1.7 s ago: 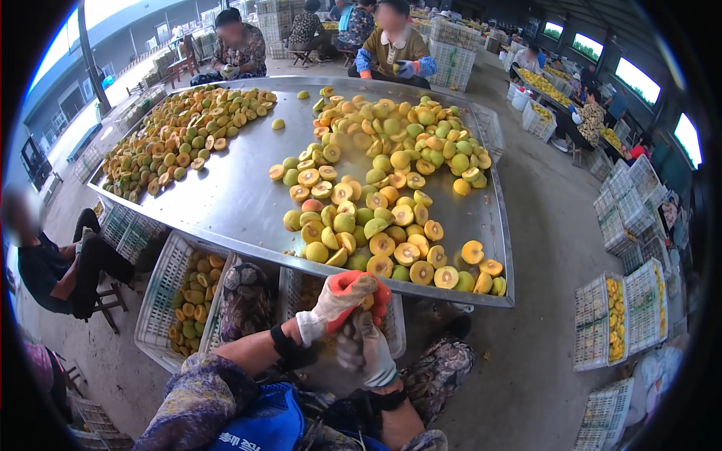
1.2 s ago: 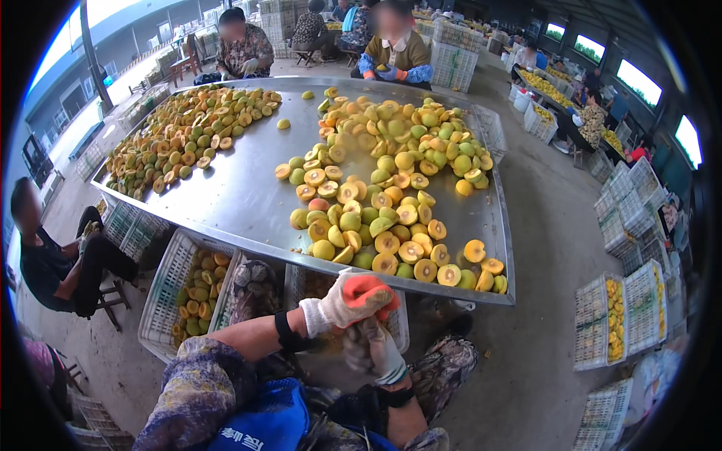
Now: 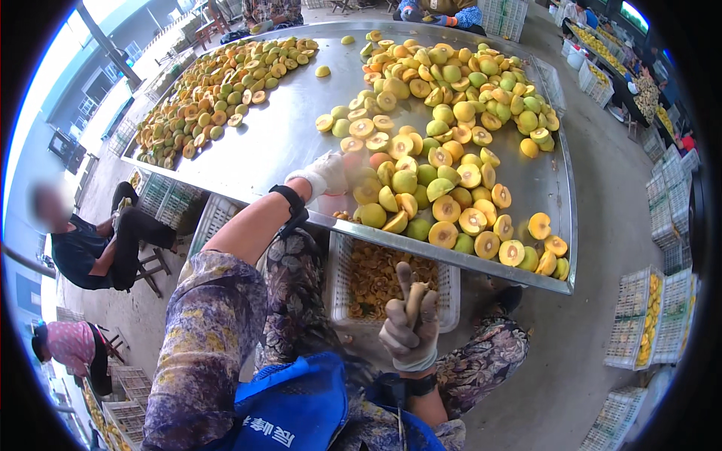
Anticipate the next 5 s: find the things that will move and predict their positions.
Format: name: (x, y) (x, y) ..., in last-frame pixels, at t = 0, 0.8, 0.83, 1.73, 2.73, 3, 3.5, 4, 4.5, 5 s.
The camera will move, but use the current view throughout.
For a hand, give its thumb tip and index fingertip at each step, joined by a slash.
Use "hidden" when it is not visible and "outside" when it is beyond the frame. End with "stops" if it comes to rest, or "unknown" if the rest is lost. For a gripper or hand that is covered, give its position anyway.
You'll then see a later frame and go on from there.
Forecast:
small pitting knife: (415, 300) (400, 277) (401, 278) (394, 280) hidden hidden hidden hidden (456, 320) (404, 298)
yellow peach half: hidden (404, 271) (404, 271) (406, 276) (406, 299) hidden hidden hidden hidden hidden
left hand: (349, 185)/(363, 163) (394, 258)/(417, 244) (395, 258)/(417, 245) (395, 261)/(419, 258) (418, 289)/(426, 284) (426, 300)/(429, 297) (437, 294)/(442, 294) (452, 321)/(457, 312) (420, 261)/(424, 270) (347, 194)/(362, 174)
right hand: (433, 289)/(398, 274) (398, 285)/(384, 284) (400, 286)/(384, 284) (387, 288)/(387, 275) (395, 301)/(372, 298) (392, 308)/(374, 298) (392, 299)/(380, 287) (417, 307)/(395, 316) (469, 324)/(448, 349) (412, 286)/(401, 296)

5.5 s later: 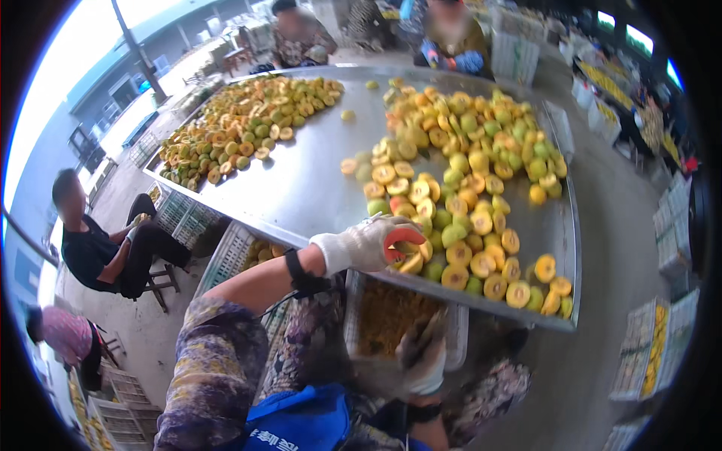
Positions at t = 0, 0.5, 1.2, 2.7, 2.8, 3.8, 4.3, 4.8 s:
small pitting knife: (431, 324) (451, 312) (436, 317) (398, 331) (398, 332) hidden hidden hidden
yellow peach half: (404, 247) (423, 313) (415, 321) (412, 325) (412, 325) hidden hidden hidden
left hand: (395, 255)/(416, 239) (389, 316)/(438, 292) (419, 312)/(432, 301) (408, 314)/(426, 310) (407, 314)/(426, 310) (433, 318)/(438, 328) (421, 328)/(427, 331) (309, 224)/(303, 207)
right hand: (439, 326)/(421, 326) (443, 318)/(434, 311) (421, 322)/(422, 311) (392, 328)/(387, 326) (393, 329)/(386, 326) (418, 343)/(395, 363) (406, 344)/(383, 370) (425, 320)/(415, 324)

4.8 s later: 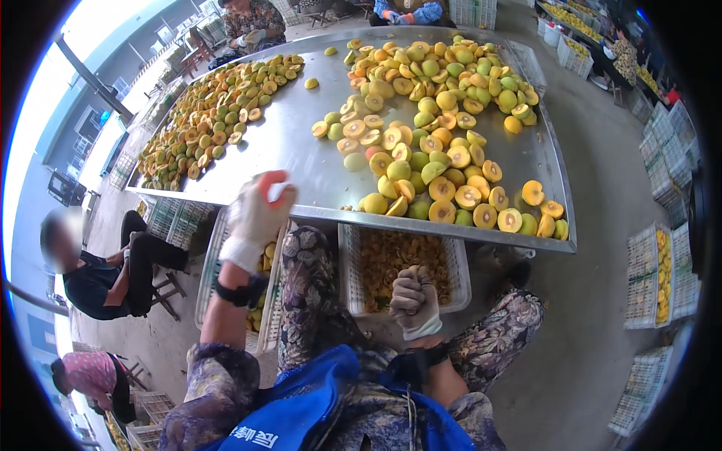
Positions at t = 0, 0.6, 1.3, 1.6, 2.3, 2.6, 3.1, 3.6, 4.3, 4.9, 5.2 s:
small pitting knife: hidden (436, 238) (428, 264) (398, 274) (392, 277) (388, 275) (392, 281) (395, 282) (400, 284) (412, 263) (429, 268)
yellow-green peach half: (387, 187) (402, 230) (409, 261) (395, 261) (401, 267) (396, 268) (395, 270) hidden hidden hidden hidden
yellow-green peach half: (375, 203) (375, 203) (375, 203) (375, 203) (375, 203) (375, 203) (375, 203) (375, 203) (387, 232) (400, 261) (386, 251)
left hand: (292, 189)/(283, 174) (403, 236)/(414, 206) (400, 245)/(420, 233) (389, 230)/(413, 239) (409, 248)/(421, 253) (384, 253)/(405, 237) (399, 246)/(420, 256) (419, 285)/(419, 285) (382, 206)/(387, 194) (410, 254)/(426, 246) (382, 229)/(406, 231)
right hand: (424, 266)/(414, 272) (429, 243)/(413, 246) (411, 266)/(407, 262) (397, 275)/(398, 279) (389, 282)/(383, 282) (390, 277)/(375, 288) (402, 280)/(384, 305) (411, 292)/(392, 324) (413, 275)/(392, 281) (408, 266)/(399, 270) (427, 271)/(407, 280)

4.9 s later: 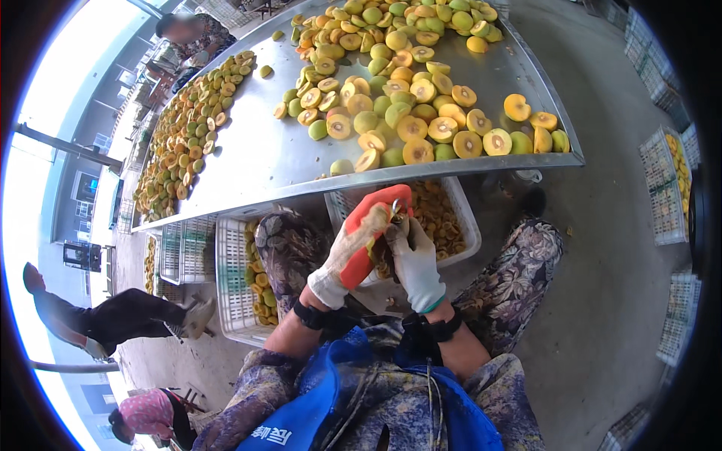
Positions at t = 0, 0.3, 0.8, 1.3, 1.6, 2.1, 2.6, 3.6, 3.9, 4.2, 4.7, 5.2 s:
small pitting knife: (396, 215) (416, 216) (391, 229) (389, 229) (383, 235) (381, 240) (379, 237) (380, 232) (376, 240) hidden hidden hidden
left hand: (382, 206)/(403, 192) (354, 187)/(383, 182) (369, 197)/(399, 188) (364, 207)/(393, 188) (359, 203)/(395, 198) (371, 210)/(391, 205) (366, 209)/(390, 204) (363, 200)/(393, 198) (369, 208)/(392, 211) (380, 193)/(404, 196) (387, 203)/(397, 208) (401, 216)/(414, 226)
right hand: (391, 219)/(386, 226) (412, 220)/(397, 235) (383, 235)/(385, 238) (383, 236)/(383, 229) (378, 247)/(382, 234) (375, 247)/(380, 246) (375, 244)/(379, 243) (376, 239)/(382, 240) (375, 245)/(374, 243) (384, 240)/(377, 231) (384, 242)/(367, 245) (397, 255)/(388, 282)

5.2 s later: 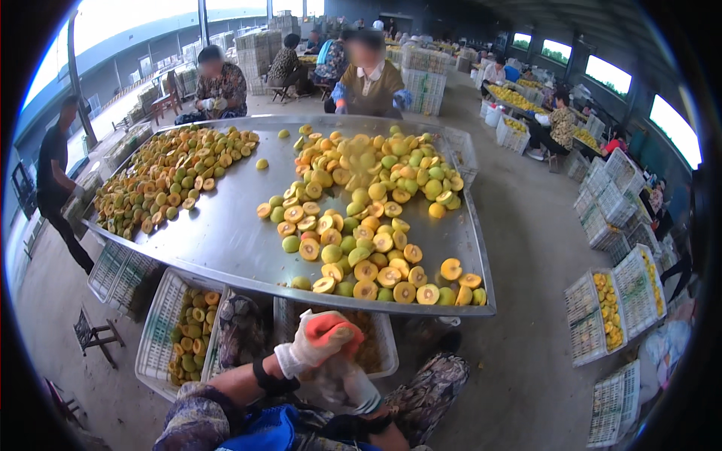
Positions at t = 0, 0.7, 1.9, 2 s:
left hand: (350, 328)/(356, 338) (381, 339)/(379, 345) (325, 274)/(328, 262) (327, 283)/(331, 270)
right hand: (337, 356)/(325, 374) (356, 352)/(349, 372) (364, 324)/(346, 323) (366, 322)/(349, 320)

